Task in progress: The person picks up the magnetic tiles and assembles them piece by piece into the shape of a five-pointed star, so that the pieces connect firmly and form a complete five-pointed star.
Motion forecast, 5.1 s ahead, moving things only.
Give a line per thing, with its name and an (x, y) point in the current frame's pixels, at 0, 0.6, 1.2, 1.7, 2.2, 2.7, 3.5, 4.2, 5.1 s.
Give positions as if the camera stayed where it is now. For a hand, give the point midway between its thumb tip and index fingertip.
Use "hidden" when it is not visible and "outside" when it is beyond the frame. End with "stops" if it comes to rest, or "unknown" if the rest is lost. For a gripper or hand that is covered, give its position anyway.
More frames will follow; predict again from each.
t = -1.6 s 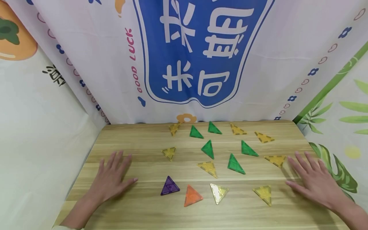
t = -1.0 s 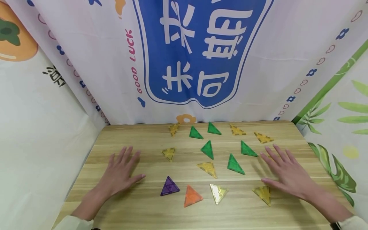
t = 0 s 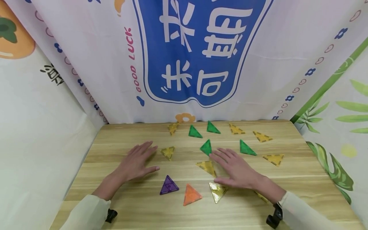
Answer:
yellow equilateral triangle tile: (168, 153) (168, 153) (169, 152) (168, 152) (166, 154) (163, 159) stops
purple triangle tile: (168, 187) (168, 187) (168, 186) (168, 187) (173, 178) (172, 166) (171, 164) (169, 164) (167, 166)
orange triangle tile: (191, 195) (191, 195) (191, 195) (191, 195) (191, 195) (191, 195) (191, 195) (191, 195) (183, 174)
left hand: (153, 156) (159, 156) (164, 154) (165, 154) (162, 155) (160, 160) (163, 162) (161, 161) (159, 162)
right hand: (206, 167) (179, 175) (166, 183) (166, 186) (169, 177) (169, 166) (176, 176) (186, 194) (177, 171)

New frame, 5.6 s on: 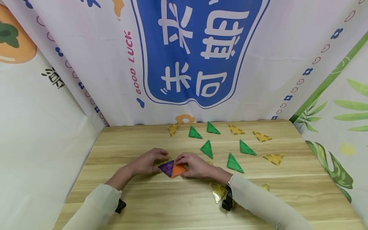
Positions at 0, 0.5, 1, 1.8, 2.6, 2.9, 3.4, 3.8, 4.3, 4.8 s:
orange triangle tile: (178, 170) (174, 173) (172, 173) (170, 174) stops
yellow equilateral triangle tile: (218, 192) (218, 192) (218, 192) (218, 191) (206, 183) (195, 169) (185, 157) (179, 156) stops
right hand: (173, 169) (173, 174) (188, 175) (208, 195) (197, 184) (186, 170) (177, 159) (171, 157) (175, 157) (200, 163)

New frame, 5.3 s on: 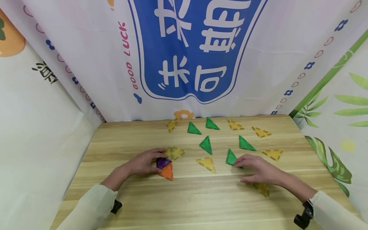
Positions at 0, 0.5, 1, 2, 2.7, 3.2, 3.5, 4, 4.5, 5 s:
yellow equilateral triangle tile: (168, 153) hidden hidden (168, 154) (168, 154) (168, 154) (167, 154) (155, 155) (139, 156) (128, 157)
purple triangle tile: (163, 162) hidden hidden (162, 163) (162, 163) (162, 163) (161, 163) (149, 164) (133, 165) (120, 167)
orange triangle tile: (167, 172) hidden hidden (167, 174) (166, 173) (166, 173) (165, 173) (152, 175) (135, 175) (123, 176)
yellow equilateral triangle tile: (177, 153) hidden hidden (176, 154) (176, 153) (176, 153) (173, 154) (161, 155) (145, 155) (134, 157)
yellow equilateral triangle tile: (263, 188) (262, 186) (261, 187) (205, 176) (182, 172) (177, 171) (175, 171) (164, 172) (146, 173) (133, 175)
right hand: (232, 174) (253, 187) (254, 190) (200, 177) (175, 173) (171, 172) (171, 165) (160, 167) (145, 167) (134, 167)

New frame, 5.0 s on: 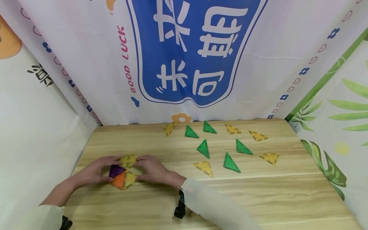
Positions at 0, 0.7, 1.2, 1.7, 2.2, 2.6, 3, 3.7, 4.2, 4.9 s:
yellow equilateral triangle tile: (125, 160) (121, 161) (115, 162) stops
purple triangle tile: (116, 171) (114, 169) (112, 169) (110, 169) stops
orange triangle tile: (120, 181) (116, 181) (110, 182) (110, 182) (110, 182) (110, 182) (110, 182) (110, 182) (110, 182) hidden
yellow equilateral triangle tile: (132, 160) (130, 160) (121, 159) stops
yellow right triangle tile: (270, 158) (270, 158) (270, 158) (270, 158) (270, 158) (270, 158) (270, 158) (270, 159) (269, 160) (252, 157)
left hand: (115, 172) (115, 168) (131, 159) (144, 151) (155, 143) (158, 138) (160, 134) (164, 131) (164, 131) (161, 135)
right hand: (130, 171) (133, 168) (164, 162) (200, 163) (236, 164) (258, 163) (262, 161) (266, 160) (266, 160) (250, 159)

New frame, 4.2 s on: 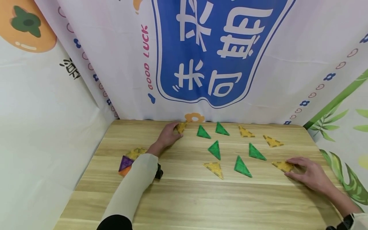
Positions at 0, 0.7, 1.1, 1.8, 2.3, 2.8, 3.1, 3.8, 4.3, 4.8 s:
yellow right triangle tile: (181, 128) (179, 132) (177, 136) (172, 143) stops
yellow right triangle tile: (284, 166) (266, 162) (245, 159) (210, 152) (193, 151) (185, 151) (182, 150) (178, 148) stops
left hand: (177, 129) (174, 132) (170, 137) (166, 143) (165, 144) (166, 146) (166, 146) (166, 146) (176, 152) (196, 164)
right hand: (280, 167) (264, 163) (242, 160) (207, 152) (190, 150) (181, 150) (178, 149) (175, 147) (194, 148) (219, 157)

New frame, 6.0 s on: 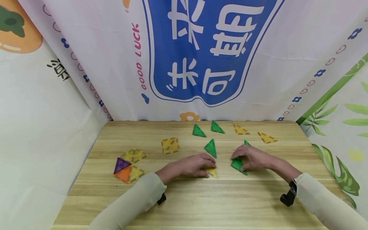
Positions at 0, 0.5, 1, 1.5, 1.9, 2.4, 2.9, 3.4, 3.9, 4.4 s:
yellow right triangle tile: (211, 171) (206, 170) (203, 168) (200, 172) (199, 174) (202, 173) (209, 172) (220, 174) (224, 177) (226, 178)
green right triangle tile: (238, 165) (241, 167) (245, 168) (251, 170) (254, 171) (250, 171) (251, 173) (247, 177) (238, 179) (235, 180)
left hand: (207, 171) (202, 170) (200, 169) (198, 168) (196, 170) (200, 169) (205, 169) (214, 173) (219, 175) (219, 177)
right hand: (230, 165) (231, 166) (233, 167) (238, 166) (241, 166) (243, 162) (244, 168) (242, 172) (234, 176) (234, 177)

